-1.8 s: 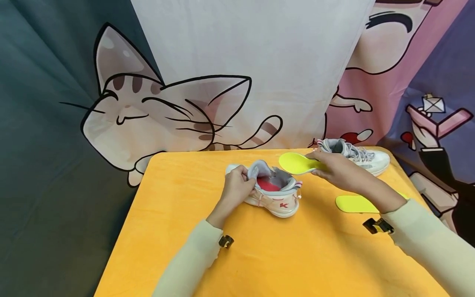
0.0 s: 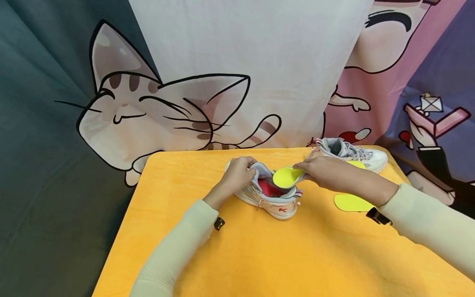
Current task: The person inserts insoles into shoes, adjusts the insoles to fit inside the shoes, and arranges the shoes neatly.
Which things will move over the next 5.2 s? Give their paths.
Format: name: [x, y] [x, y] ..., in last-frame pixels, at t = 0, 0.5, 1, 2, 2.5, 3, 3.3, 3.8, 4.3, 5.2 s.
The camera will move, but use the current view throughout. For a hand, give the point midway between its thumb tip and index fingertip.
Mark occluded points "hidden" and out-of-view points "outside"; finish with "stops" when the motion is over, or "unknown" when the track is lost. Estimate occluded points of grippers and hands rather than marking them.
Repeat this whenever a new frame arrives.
neon yellow insole: [297, 176] [284, 181] [275, 181] [264, 181] [263, 181] [262, 182] [264, 183] [278, 184] [278, 185] [274, 184]
right hand: [299, 177] [291, 181] [280, 182] [273, 183] [268, 185] [269, 186] [270, 189] [282, 185] [288, 189] [289, 189]

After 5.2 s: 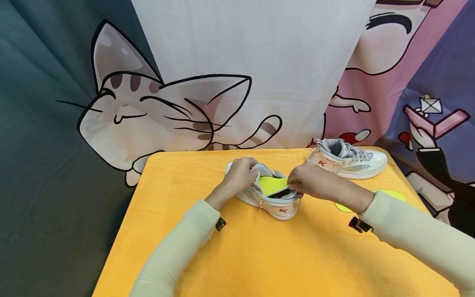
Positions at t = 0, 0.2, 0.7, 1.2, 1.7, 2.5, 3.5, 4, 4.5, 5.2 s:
neon yellow insole: [275, 185] [275, 185] [272, 185] [269, 185] [264, 186] [263, 186] [272, 189] stops
right hand: [291, 189] [289, 190] [284, 189] [278, 189] [270, 192] [269, 194] [281, 185] [277, 188] [276, 182] [279, 183]

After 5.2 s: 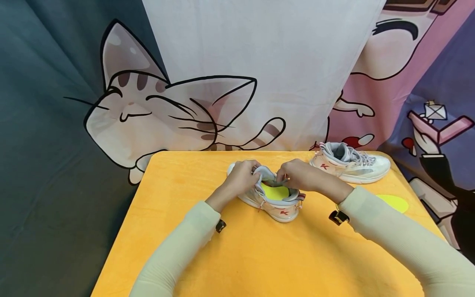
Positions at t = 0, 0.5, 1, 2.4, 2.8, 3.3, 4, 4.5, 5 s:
neon yellow insole: [275, 192] [276, 193] [275, 193] [275, 194] [273, 194] [263, 188] stops
right hand: [281, 184] [281, 181] [279, 185] [278, 182] [276, 194] [271, 207] [270, 203] [270, 199] [266, 202]

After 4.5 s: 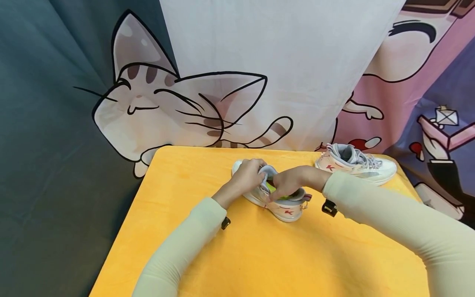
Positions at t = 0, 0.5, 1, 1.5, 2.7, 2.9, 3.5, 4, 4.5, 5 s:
white and peach sneaker: [271, 200] [271, 199] [270, 200] [271, 200] [273, 196] [274, 196] [270, 192] [254, 180] [248, 176] [248, 176]
neon yellow insole: [271, 188] [269, 188] [276, 192] hidden [281, 194] [281, 194] [270, 191] [250, 177] [246, 174] [246, 175]
left hand: [266, 172] [266, 171] [266, 172] [267, 172] [266, 182] [266, 184] [260, 175] [245, 159] [240, 160] [237, 171]
right hand: [276, 198] [271, 201] [272, 199] [271, 205] [280, 176] [281, 181] [280, 185] [262, 177] [255, 175] [254, 176]

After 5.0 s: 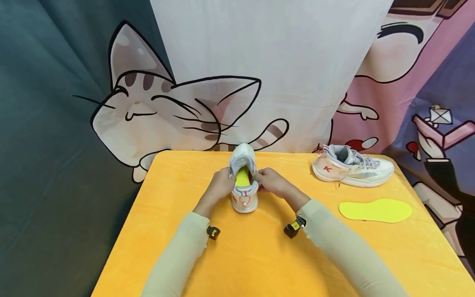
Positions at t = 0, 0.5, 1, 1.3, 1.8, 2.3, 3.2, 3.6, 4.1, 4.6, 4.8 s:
left hand: [234, 174] [232, 171] [232, 172] [231, 174] [229, 172] [228, 170] [242, 168] [264, 182] [278, 193] [282, 195] [283, 194]
right hand: [251, 179] [248, 179] [249, 177] [247, 179] [246, 178] [253, 176] [317, 163] [338, 163] stops

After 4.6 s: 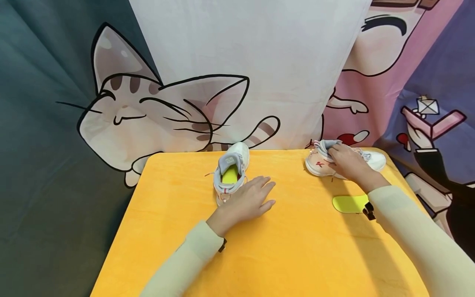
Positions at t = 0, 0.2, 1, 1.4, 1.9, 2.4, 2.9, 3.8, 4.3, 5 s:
white and peach sneaker: [344, 161] [344, 161] [317, 172] [298, 184] [283, 192] [283, 193] [281, 195] [283, 198] stops
left hand: [275, 193] [275, 192] [276, 178] [277, 176] [274, 184] [274, 189] [273, 193] stops
right hand: [330, 161] [331, 161] [315, 181] [300, 199] [292, 208] [299, 187] [291, 194] [286, 193] [284, 190] [282, 169]

